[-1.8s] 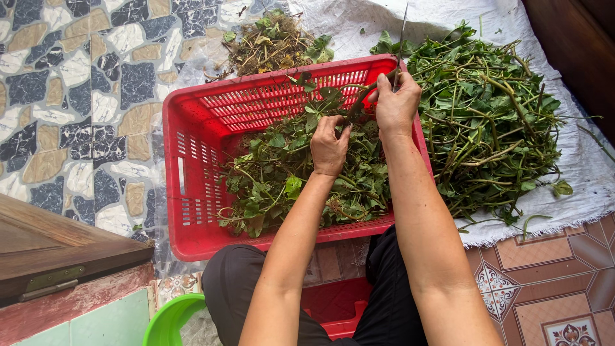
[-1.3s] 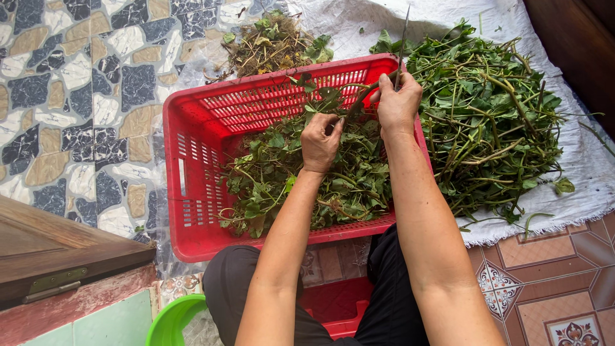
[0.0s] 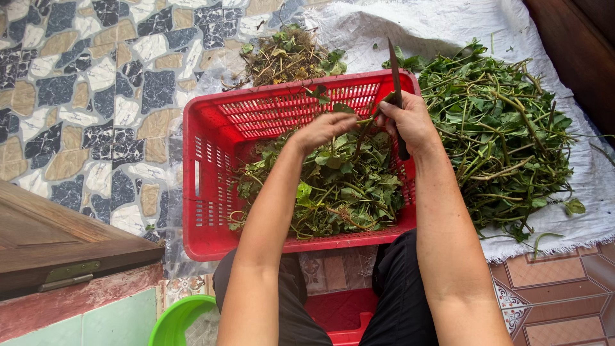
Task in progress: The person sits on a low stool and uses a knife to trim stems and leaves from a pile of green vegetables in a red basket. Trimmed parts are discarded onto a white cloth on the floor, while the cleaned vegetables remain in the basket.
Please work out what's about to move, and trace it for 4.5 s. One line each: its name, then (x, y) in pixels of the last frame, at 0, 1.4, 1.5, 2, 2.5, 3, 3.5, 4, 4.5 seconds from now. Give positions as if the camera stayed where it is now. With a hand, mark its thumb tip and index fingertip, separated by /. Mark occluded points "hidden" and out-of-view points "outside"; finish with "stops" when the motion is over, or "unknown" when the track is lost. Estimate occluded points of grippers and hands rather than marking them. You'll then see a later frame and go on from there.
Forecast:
kitchen knife with black handle: (397, 94) (417, 86) (464, 72) (346, 114) (340, 106) (397, 96) (352, 105) (389, 98) (378, 118)
thick branching leafy stem: (373, 115) (382, 96) (396, 85) (364, 102) (371, 102) (365, 92) (379, 101) (371, 90) (366, 102)
left hand: (349, 124)/(352, 119) (352, 126)/(351, 123) (346, 111)/(345, 107) (333, 136)/(330, 129) (337, 118)/(337, 113) (317, 99)/(313, 96) (334, 115)/(332, 107) (285, 92)/(289, 92) (333, 115)/(322, 112)
right hand: (382, 105)/(381, 108) (418, 86)/(412, 84) (471, 78)/(448, 79) (352, 117)/(371, 79) (343, 111)/(363, 102) (405, 78)/(390, 95) (362, 111)/(366, 97) (391, 84)/(394, 103) (366, 107)/(365, 109)

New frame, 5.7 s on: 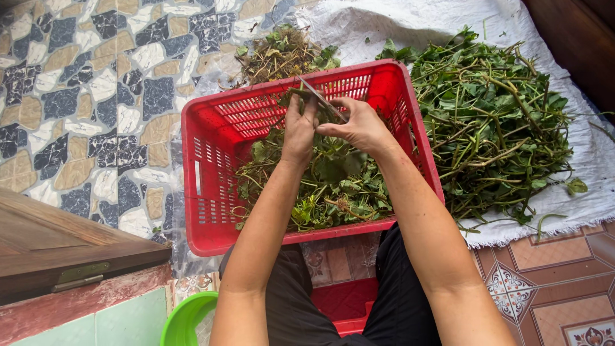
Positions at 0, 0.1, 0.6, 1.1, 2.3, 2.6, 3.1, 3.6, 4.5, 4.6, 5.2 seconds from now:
kitchen knife with black handle: (329, 107) (323, 105) (433, 122) (417, 74) (319, 124) (316, 116) (350, 118) (324, 118) (422, 53) (381, 96) (329, 111)
thick branching leafy stem: (327, 130) (329, 133) (426, 66) hidden hidden hidden hidden hidden hidden hidden hidden
long bent leafy stem: hidden hidden hidden (315, 106) (322, 83) (322, 86) (339, 82) (331, 90) (313, 147) (316, 151) (334, 134)
left hand: (311, 96)/(317, 90) (300, 87)/(310, 83) (329, 103)/(320, 97) (315, 113)/(314, 112) (326, 124)/(328, 119) (316, 123)/(318, 124) (332, 127)/(327, 118) (331, 140)/(331, 126) (294, 107)/(310, 113) (288, 107)/(304, 110) (282, 93)/(300, 90)
right hand: (319, 131)/(326, 112) (314, 131)/(317, 120) (438, 60)/(477, 52) (401, 63)/(399, 62) (325, 127)/(334, 74) (324, 123)/(337, 120) (347, 97)/(342, 106) (330, 127)/(340, 75) (418, 68)/(468, 48) (367, 98)/(373, 82) (326, 132)/(319, 135)

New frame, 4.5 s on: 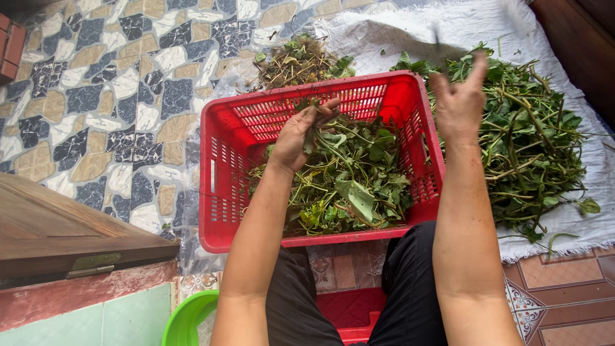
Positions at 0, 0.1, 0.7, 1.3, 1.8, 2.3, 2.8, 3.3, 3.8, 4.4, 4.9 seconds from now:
kitchen knife with black handle: (441, 60) (399, 99) (346, 112) (366, 94) (384, 79) (406, 99) (418, 89) (383, 107) (363, 115) stops
long bent leafy stem: (329, 146) (331, 150) (349, 135) hidden hidden hidden hidden hidden hidden hidden hidden
arched green vine stem: hidden hidden hidden hidden (354, 89) (328, 125) (339, 83) (333, 81) (349, 122) stops
left hand: (312, 106)/(327, 112) (306, 106)/(322, 110) (301, 92)/(318, 90) (318, 132)/(307, 131) (332, 80)/(335, 87) (314, 118)/(317, 127) (287, 99)/(293, 99) (283, 100)/(291, 100) (312, 108)/(301, 102) (361, 144)/(356, 143) (342, 134)/(338, 132)
right hand: (437, 74)/(488, 56) (385, 100)/(391, 86) (341, 133)/(334, 135) (448, 73)/(483, 70) (380, 100)/(379, 89) (408, 81)/(392, 85) (434, 74)/(404, 78) (393, 89)/(379, 115) (356, 129)/(355, 141) (354, 122)/(357, 135) (356, 127)/(357, 138)

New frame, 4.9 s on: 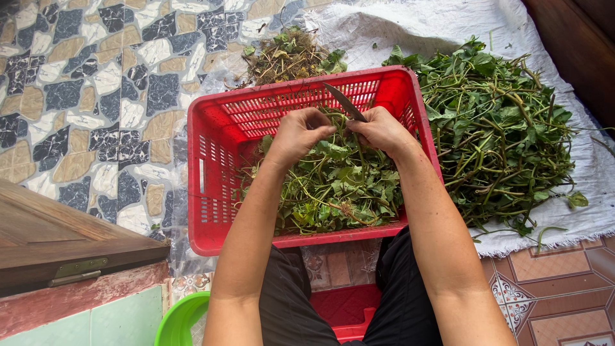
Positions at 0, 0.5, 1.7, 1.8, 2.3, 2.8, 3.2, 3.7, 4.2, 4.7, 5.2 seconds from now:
kitchen knife with black handle: (353, 110) (354, 108) (362, 105) (364, 106) (397, 98) (395, 88) (393, 81) (340, 120) (384, 81) (346, 99) (388, 74)
arched green vine stem: (341, 119) (341, 117) (343, 117) (343, 117) (358, 102) (338, 95) (366, 107) (369, 113) (434, 89) hidden hidden
left hand: (333, 131)/(329, 130) (350, 142)/(357, 132) (298, 81)/(314, 90) (282, 53)/(305, 68) (329, 109)/(338, 115) (317, 103)/(325, 108) (347, 133)/(353, 137) (343, 127)/(348, 121) (340, 133)/(342, 129) (349, 115)/(353, 107) (306, 100)/(301, 101)
right hand: (348, 124)/(348, 135) (347, 118)/(344, 124) (355, 117)/(352, 125) (357, 122)/(354, 128) (380, 104)/(376, 110) (359, 103)/(361, 84) (395, 79)/(405, 79) (350, 126)/(361, 122) (385, 88)/(407, 91) (357, 105)/(349, 94) (394, 80)/(385, 72)

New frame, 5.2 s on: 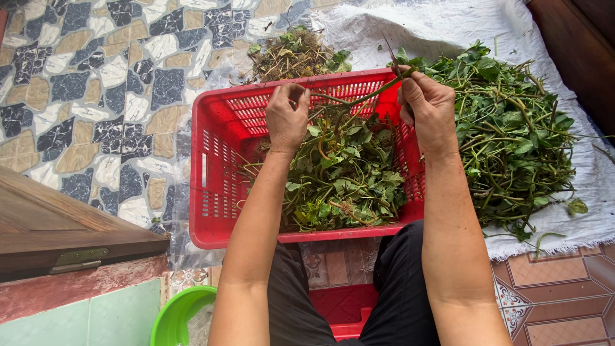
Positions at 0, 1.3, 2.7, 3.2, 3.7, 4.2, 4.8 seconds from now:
kitchen knife with black handle: (399, 73) (396, 82) (394, 94) (366, 93) (366, 114) (352, 119) (409, 94)
long forked green vine stem: (360, 99) (350, 107) (369, 50) (382, 93) (350, 125) (348, 115) (359, 123)
left hand: (313, 97)/(307, 97) (340, 147)/(318, 145) (348, 69)/(347, 68) (363, 109)/(367, 106) (344, 123)/(354, 112) (332, 119)/(336, 119) (271, 78)/(273, 72)
right hand: (405, 80)/(396, 71) (402, 82)/(391, 85) (384, 96)/(432, 48) (372, 96)/(391, 88) (366, 119)/(364, 96) (362, 123)/(364, 113) (409, 85)/(406, 92)

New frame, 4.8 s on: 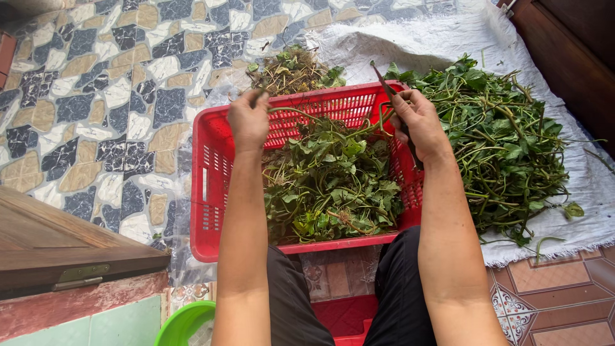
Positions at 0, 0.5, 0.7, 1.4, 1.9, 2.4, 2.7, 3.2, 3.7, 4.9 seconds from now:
kitchen knife with black handle: (395, 104) (394, 121) (410, 112) (410, 121) (401, 82) (417, 98) (354, 128) (358, 108) (389, 121) (340, 109)
long forked green vine stem: (351, 133) (379, 130) (381, 127) (381, 139) (375, 106) hidden hidden hidden hidden hidden
thin forked green stem: hidden hidden hidden (314, 110) (322, 107) (302, 111) (323, 113) (348, 122) (332, 124) (346, 120)
left hand: (266, 94)/(268, 89) (372, 86)/(363, 57) (367, 150)/(371, 126) (314, 130)/(325, 115) (329, 117)/(332, 121) (310, 116)/(310, 117) (335, 127)/(337, 126) (355, 135)/(355, 133) (342, 127)/(347, 128) (348, 134)/(336, 109)
right hand: (394, 95)/(393, 102) (399, 112)/(387, 112) (417, 103)/(400, 101) (417, 121)/(398, 115) (399, 89)/(429, 77) (418, 106)/(426, 97) (356, 110)/(348, 106) (359, 113)/(376, 104) (389, 107)/(378, 100) (349, 116)/(342, 115)

